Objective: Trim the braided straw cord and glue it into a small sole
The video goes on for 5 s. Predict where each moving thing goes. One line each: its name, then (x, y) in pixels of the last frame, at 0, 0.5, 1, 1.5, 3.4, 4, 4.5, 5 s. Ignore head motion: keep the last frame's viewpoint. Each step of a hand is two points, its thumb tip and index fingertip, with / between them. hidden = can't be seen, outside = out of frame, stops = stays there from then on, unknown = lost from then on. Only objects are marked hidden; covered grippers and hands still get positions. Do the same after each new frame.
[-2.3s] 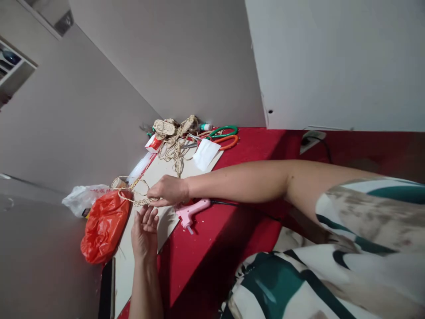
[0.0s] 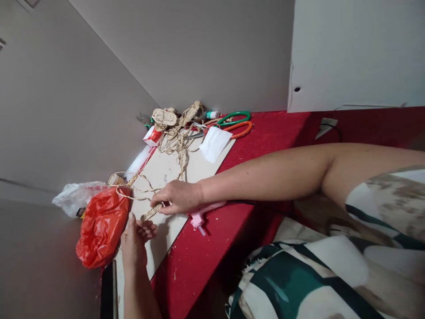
small braided straw sole with trailing cord: (153, 212) (143, 212) (142, 213) (148, 211) hidden hidden (140, 214) (141, 216)
pink hot glue gun: (197, 217) (197, 217) (197, 217) (197, 217) hidden hidden (148, 191) (162, 198)
left hand: (132, 214)/(147, 225) (130, 218)/(128, 211) (139, 222)/(135, 217) (150, 214)/(146, 207) unknown

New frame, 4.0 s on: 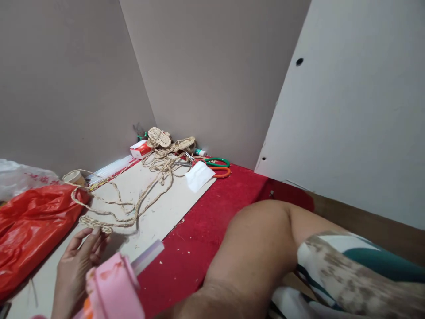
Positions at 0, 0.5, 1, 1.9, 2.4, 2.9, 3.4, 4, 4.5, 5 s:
small braided straw sole with trailing cord: hidden (102, 223) (104, 226) (108, 225) (109, 223) (108, 223) (105, 222) (101, 223) (96, 223) (93, 222)
pink hot glue gun: hidden (137, 194) (144, 210) stops

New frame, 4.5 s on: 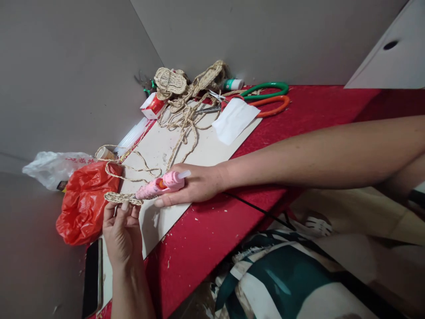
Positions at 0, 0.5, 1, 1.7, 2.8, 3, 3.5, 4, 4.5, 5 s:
small braided straw sole with trailing cord: (123, 199) (120, 199) (115, 200) (114, 201) (114, 208) (125, 207) (135, 204) (136, 204) (140, 201) (142, 206)
pink hot glue gun: (163, 184) (164, 185) (164, 187) (165, 189) (190, 230) stops
left hand: (130, 201)/(118, 200) (126, 204)/(116, 203) (122, 204)/(111, 204) (119, 205)/(111, 206) (121, 211)/(106, 213) (132, 210)/(116, 209) (142, 209)/(127, 208) (143, 208)/(131, 206) (142, 203)/(133, 197) (146, 206)/(137, 199)
right hand: (158, 206)/(144, 208) (159, 207)/(146, 208) (160, 209)/(142, 208) (162, 214)/(150, 214) (166, 213)/(161, 205) (159, 207)/(142, 204) (161, 205)/(147, 205) (161, 203)/(142, 206) (159, 208)/(141, 200) (161, 204)/(146, 206)

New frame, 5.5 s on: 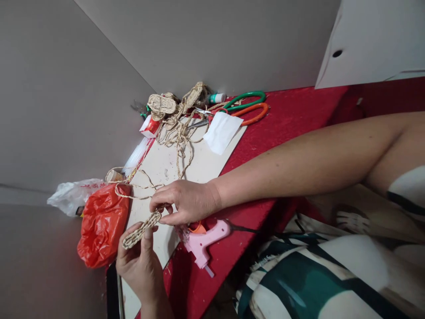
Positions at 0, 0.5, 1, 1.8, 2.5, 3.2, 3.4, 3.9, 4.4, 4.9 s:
small braided straw sole with trailing cord: (141, 230) (139, 234) (141, 239) (141, 241) (164, 227) (143, 228) (140, 230) (138, 234) (143, 232) (146, 232)
pink hot glue gun: (198, 244) (198, 244) (198, 244) (198, 244) (198, 244) (196, 248) (197, 247) (153, 188) (165, 202) (164, 203)
left hand: (147, 228)/(139, 227) (152, 229)/(140, 226) (155, 229)/(147, 227) (158, 227)/(149, 225) (167, 223)/(170, 224) (144, 224)/(149, 225) (142, 225)/(147, 226) (130, 230)/(141, 232) (136, 228)/(142, 228) (138, 226)/(146, 225)
right hand: (162, 220)/(155, 217) (161, 223)/(156, 221) (161, 227)/(161, 226) (163, 227)/(158, 222) (168, 221)/(164, 221) (224, 250)/(198, 243) (218, 243)/(192, 243) (153, 211)/(155, 208) (162, 226)/(149, 224) (162, 226)/(146, 228)

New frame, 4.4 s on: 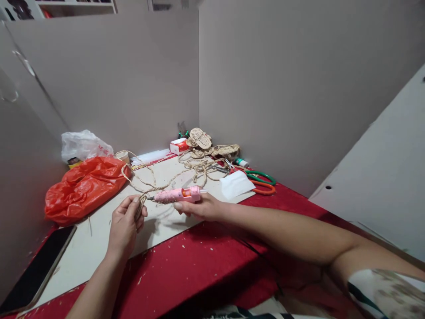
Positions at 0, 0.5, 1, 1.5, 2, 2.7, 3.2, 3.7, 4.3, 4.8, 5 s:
left hand: (141, 199)/(140, 203) (143, 199)/(146, 204) (145, 200)/(148, 205) (146, 200)/(147, 204) (143, 199)/(146, 204) (146, 200)/(146, 204) (145, 202)/(147, 201) stops
right hand: (174, 209)/(157, 203) (175, 208)/(157, 203) (175, 208)/(157, 205) (176, 207)/(158, 206) (175, 207)/(159, 203) (178, 208)/(159, 202) (178, 210)/(159, 206) (177, 212)/(161, 212) (177, 217)/(159, 215) (177, 212)/(161, 211) (177, 214)/(162, 212)

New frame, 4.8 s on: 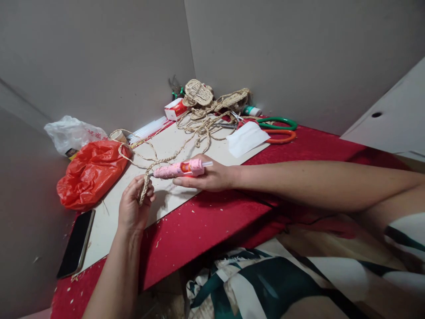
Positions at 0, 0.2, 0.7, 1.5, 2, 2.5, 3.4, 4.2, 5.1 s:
small braided straw sole with trailing cord: (145, 186) (145, 186) (140, 189) (131, 181) (134, 180) (145, 179) (145, 178) (148, 181) (148, 189)
pink hot glue gun: (181, 169) (182, 171) (182, 187) (205, 205) stops
left hand: (145, 181)/(147, 179) (146, 181)/(147, 179) (141, 181)/(142, 180) (131, 181)/(125, 176) (136, 181)/(131, 179) (147, 178)/(139, 178) (132, 176)/(141, 171) (142, 182)/(137, 171) (143, 190)/(138, 179)
right hand: (176, 185)/(159, 187) (177, 187)/(161, 188) (180, 199)/(190, 192) (154, 168)/(142, 154) (155, 181)/(160, 181) (155, 192)/(156, 190) (150, 191)/(153, 188) (159, 189)/(156, 182) (162, 196)/(160, 190)

